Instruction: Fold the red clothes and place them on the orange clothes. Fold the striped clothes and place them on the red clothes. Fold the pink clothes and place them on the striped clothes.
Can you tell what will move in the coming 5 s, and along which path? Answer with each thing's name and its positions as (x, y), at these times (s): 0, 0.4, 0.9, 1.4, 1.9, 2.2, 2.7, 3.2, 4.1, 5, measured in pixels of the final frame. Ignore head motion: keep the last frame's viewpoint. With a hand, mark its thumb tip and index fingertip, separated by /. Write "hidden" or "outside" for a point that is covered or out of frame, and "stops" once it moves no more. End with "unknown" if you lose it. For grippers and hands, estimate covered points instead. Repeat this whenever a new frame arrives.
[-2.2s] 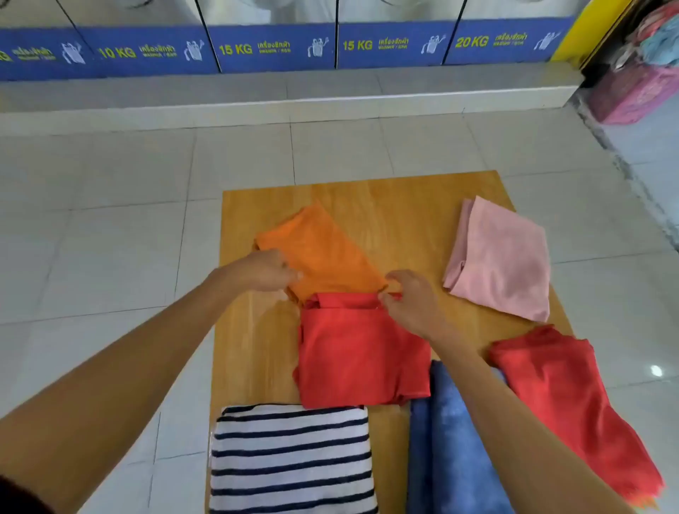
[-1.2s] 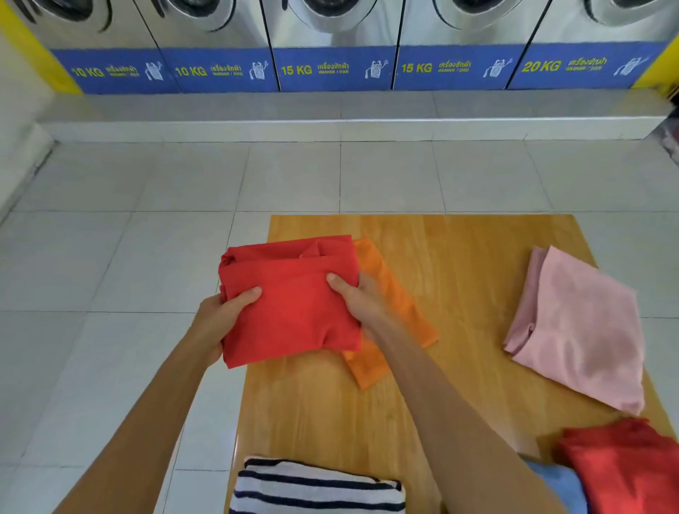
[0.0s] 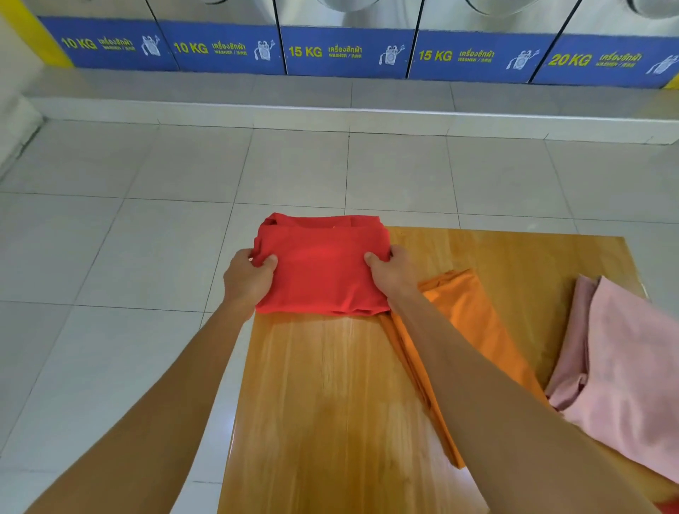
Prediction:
black and white striped garment: outside outside outside outside (313, 367) (312, 373) (312, 366) stops
folded pink garment: (626, 371) (626, 371) (626, 371) (626, 371) (626, 371) (626, 371) (626, 371) (626, 371) (626, 371) (580, 432)
left hand: (273, 254)/(255, 249) (231, 452)/(239, 434) outside (235, 472)/(244, 468) (255, 334)/(255, 340) (255, 349)/(231, 340) (346, 502)/(346, 457) outside (604, 471)/(611, 492) (641, 498)/(603, 445)
right hand: (368, 251)/(377, 250) (397, 376)/(413, 353) outside (376, 469)/(379, 464) (365, 341)/(379, 341) (362, 358)/(393, 343) outside outside outside outside

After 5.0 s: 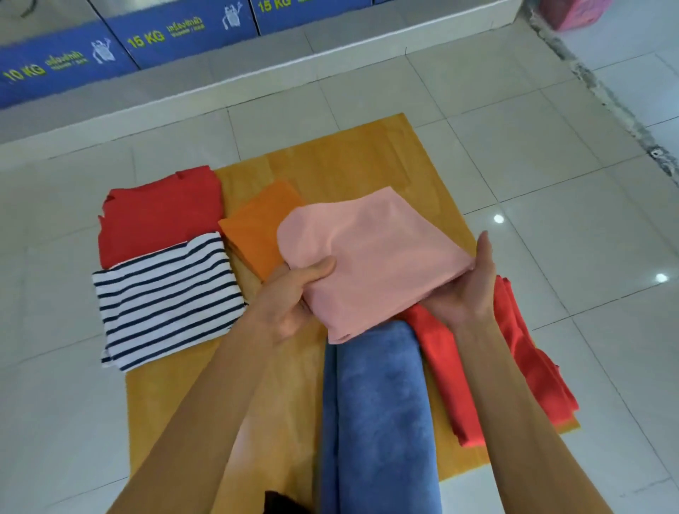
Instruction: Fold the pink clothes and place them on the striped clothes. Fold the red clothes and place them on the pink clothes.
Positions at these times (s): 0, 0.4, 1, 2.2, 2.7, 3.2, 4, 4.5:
folded pink garment: (371, 260) (221, 389) (198, 402) (190, 384) stops
folded red garment: (493, 366) (493, 366) (493, 366) (483, 352) (466, 347) (361, 348) (241, 464) (248, 459)
left hand: (337, 263)/(333, 248) (139, 424)/(160, 391) (108, 424)/(122, 423) (453, 340)/(440, 309) (507, 329)/(461, 319) (326, 365)/(323, 354) outside outside
right hand: (483, 232)/(426, 229) (251, 344)/(250, 349) (224, 387)/(241, 368) (523, 433)/(516, 445) (541, 382)/(532, 377) (424, 374)/(412, 354) (227, 495)/(256, 463) (236, 477)/(257, 454)

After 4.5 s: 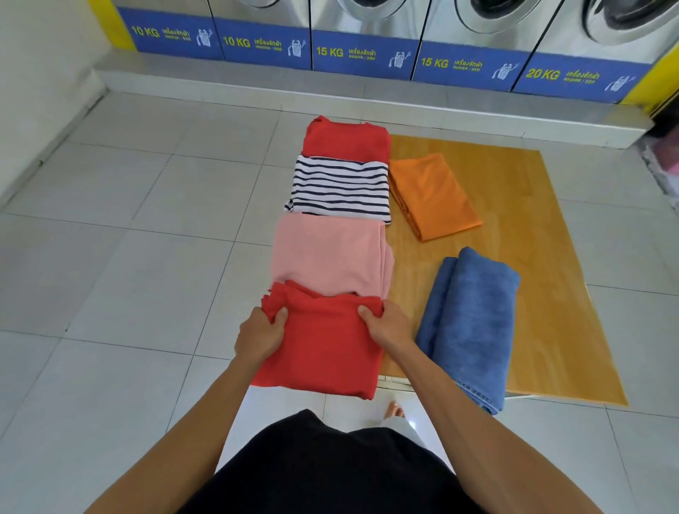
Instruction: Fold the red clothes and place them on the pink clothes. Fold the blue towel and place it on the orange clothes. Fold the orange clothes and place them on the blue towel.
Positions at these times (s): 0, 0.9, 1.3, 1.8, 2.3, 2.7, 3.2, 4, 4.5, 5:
folded red garment: (320, 341) (325, 327) (308, 324) stops
folded blue denim cloth: (472, 326) (472, 326) (472, 326) (479, 326) (503, 271) (488, 186) (465, 119) (442, 135) stops
folded orange garment: (433, 196) (433, 196) (433, 196) (433, 196) (433, 196) (433, 196) (433, 196) (440, 199) (446, 237) (455, 221)
left hand: (284, 308)/(268, 320) (322, 285)/(290, 255) (433, 313)/(425, 315) (471, 346)/(461, 354) (442, 212)/(428, 237) (413, 125)/(437, 172) (425, 100)/(414, 115) (425, 156)/(399, 151) (454, 194)/(433, 199) (436, 192)/(420, 198)
right hand: (361, 305)/(370, 306) (390, 302)/(407, 290) (484, 360)/(516, 400) (488, 339)/(497, 372) (532, 281)/(540, 286) (544, 190)/(527, 194) (504, 111)/(496, 116) (480, 173)/(489, 185) (481, 255)/(495, 263) (492, 218)/(499, 231)

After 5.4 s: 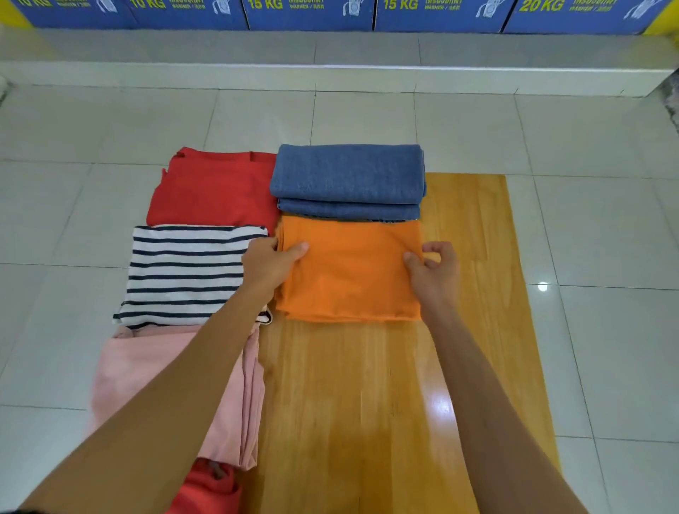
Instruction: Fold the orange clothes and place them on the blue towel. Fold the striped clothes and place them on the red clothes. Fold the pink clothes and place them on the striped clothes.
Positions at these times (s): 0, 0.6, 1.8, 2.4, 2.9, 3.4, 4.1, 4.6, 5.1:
black and white striped garment: (191, 276) (191, 276) (196, 274) (165, 197) (214, 182) (192, 223) stops
folded pink garment: (170, 392) (170, 392) (170, 392) (170, 392) (170, 392) (170, 392) (151, 384) (130, 263) (192, 171)
left hand: (305, 242)/(296, 252) (270, 247)/(267, 233) (140, 269)/(153, 286) (89, 176)/(115, 181) (162, 167)/(167, 175) (121, 222)/(117, 211) (98, 373)/(99, 381) (87, 240)/(103, 242) (152, 163)/(153, 171)
right hand: (406, 252)/(421, 249) (395, 261)/(409, 247) (225, 280)/(245, 280) (205, 180)/(212, 179) (259, 171)/(268, 160) (243, 218)/(250, 203) (208, 362)/(221, 371) (212, 232)/(229, 237) (250, 164)/(275, 168)

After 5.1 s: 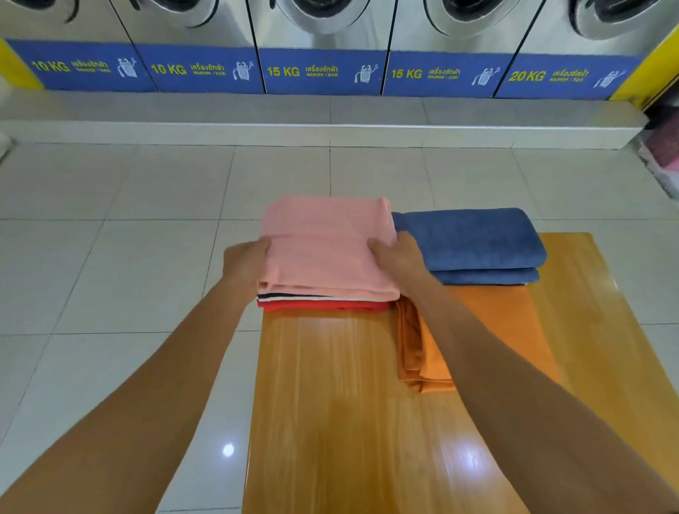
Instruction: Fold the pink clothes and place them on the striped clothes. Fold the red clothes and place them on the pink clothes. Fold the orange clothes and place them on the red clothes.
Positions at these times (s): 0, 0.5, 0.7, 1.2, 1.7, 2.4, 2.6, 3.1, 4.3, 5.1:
folded pink garment: (327, 247) (347, 293) stops
folded red garment: outside outside outside outside outside (326, 247) (323, 232) (326, 242) (321, 285) (321, 285)
folded orange garment: (483, 334) (483, 334) (483, 334) (483, 334) (483, 334) (483, 334) (483, 334) (483, 334) (457, 370) (325, 231)
left hand: (268, 237)/(268, 245) (251, 294)/(249, 285) (235, 423)/(240, 414) outside outside (268, 189)/(267, 200) (272, 181)/(257, 193) (286, 204)/(266, 210) (425, 333)/(408, 333) (265, 210)/(259, 217)
right hand: (372, 234)/(387, 236) (405, 267)/(412, 259) (408, 364)/(412, 359) outside outside (402, 195)/(392, 206) (389, 194)/(393, 199) (392, 201)/(398, 213) (526, 338)/(515, 351) (392, 199)/(388, 220)

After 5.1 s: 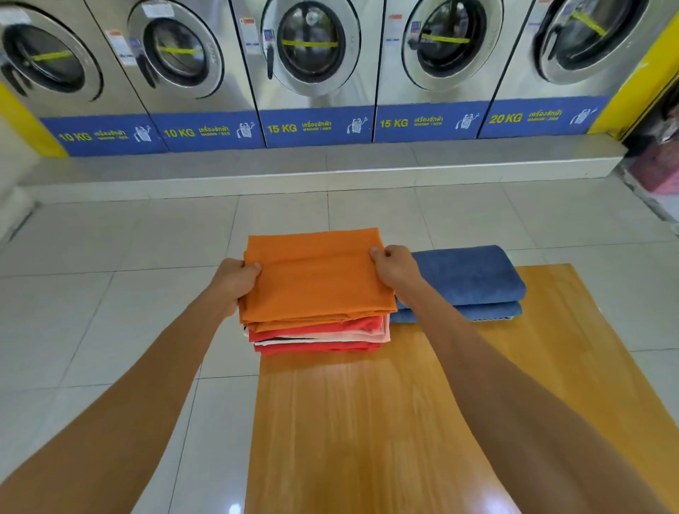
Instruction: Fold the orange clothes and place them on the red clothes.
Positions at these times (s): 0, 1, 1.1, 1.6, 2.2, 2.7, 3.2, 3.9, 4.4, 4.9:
left hand: (260, 261)/(255, 267) (301, 308)/(285, 276) (302, 322)/(282, 286) (295, 253)/(282, 236) (289, 255)/(280, 238) (249, 238)/(250, 245) (249, 289)/(244, 310) (353, 247)/(361, 236) (371, 255)/(371, 235) (306, 259)/(293, 236)
right hand: (374, 245)/(373, 264) (317, 267)/(321, 241) (316, 265)/(321, 239) (313, 259)/(316, 236) (321, 260)/(327, 238) (280, 259)/(281, 236) (259, 269)/(284, 235) (365, 298)/(387, 322) (376, 297)/(385, 323) (338, 260)/(356, 238)

